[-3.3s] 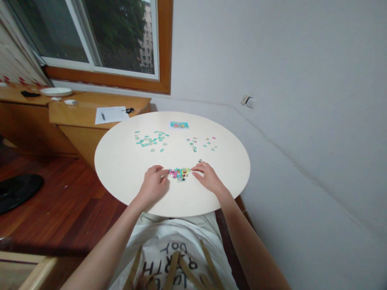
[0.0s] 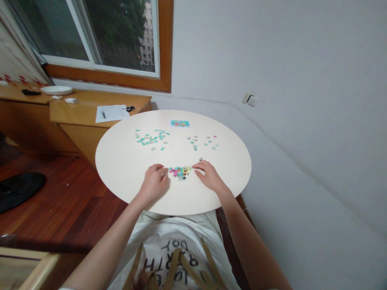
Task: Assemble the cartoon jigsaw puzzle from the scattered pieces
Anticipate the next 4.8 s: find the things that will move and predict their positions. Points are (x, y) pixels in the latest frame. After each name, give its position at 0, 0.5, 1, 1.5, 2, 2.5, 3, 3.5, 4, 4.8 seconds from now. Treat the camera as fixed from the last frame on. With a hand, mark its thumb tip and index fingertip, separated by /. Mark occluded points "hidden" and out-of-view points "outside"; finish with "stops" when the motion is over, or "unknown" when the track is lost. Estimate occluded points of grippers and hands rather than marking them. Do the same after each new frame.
right hand: (195, 170)/(191, 169) (195, 170)/(191, 169) (195, 170)/(191, 170) (196, 170)/(190, 170) (196, 170)/(191, 169) (196, 170)/(191, 169) (196, 170)/(191, 169) (198, 167)/(193, 168) (200, 146)/(195, 147) (195, 147)/(198, 146)

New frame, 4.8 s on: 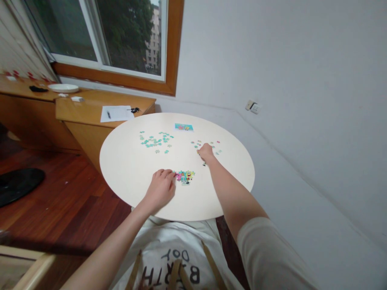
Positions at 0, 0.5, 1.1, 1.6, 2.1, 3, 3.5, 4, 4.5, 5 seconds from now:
turquoise jigsaw piece: (198, 151) (199, 149) (190, 158) (187, 163) stops
left hand: (171, 181)/(177, 175) (173, 179)/(178, 175) (178, 171)/(178, 168) (181, 178)/(185, 173) stops
right hand: (198, 152)/(200, 150) (200, 149)/(198, 146) (189, 157)/(188, 155) (186, 161)/(185, 161) stops

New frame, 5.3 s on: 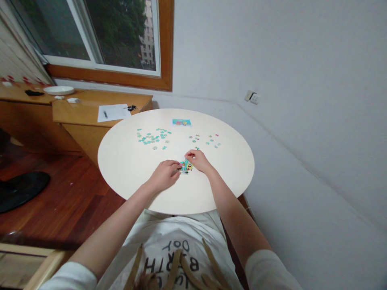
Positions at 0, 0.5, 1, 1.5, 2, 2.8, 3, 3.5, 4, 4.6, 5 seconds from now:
left hand: (179, 172)/(183, 168) (179, 172)/(183, 168) (178, 172)/(183, 168) (178, 172)/(183, 168) (179, 172)/(183, 168) (179, 172)/(183, 168) (179, 172)/(183, 168) (179, 171)/(183, 169) (176, 168)/(180, 169) (171, 163)/(174, 164) (169, 163)/(173, 164)
right hand: (186, 157)/(184, 158) (186, 158)/(185, 159) (186, 157)/(184, 159) (185, 157)/(184, 159) (186, 157)/(185, 158) (186, 158)/(186, 159) (186, 158)/(186, 158) (191, 154)/(188, 155) (192, 154)/(188, 154) (200, 148)/(196, 147) (210, 146)/(206, 143)

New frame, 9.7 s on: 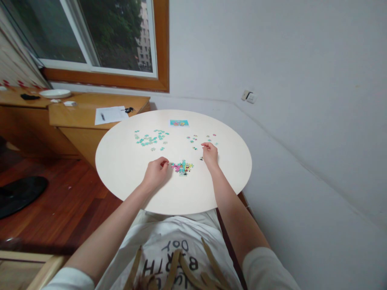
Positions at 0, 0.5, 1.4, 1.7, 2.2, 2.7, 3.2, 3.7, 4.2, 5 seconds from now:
right hand: (205, 148)/(201, 146) (205, 148)/(201, 146) (205, 149)/(200, 147) (204, 150)/(200, 147) (204, 149)/(200, 147) (204, 149)/(200, 147) (204, 148)/(201, 146) (219, 147)/(215, 144) (222, 148)/(218, 145) (210, 151)/(205, 148)

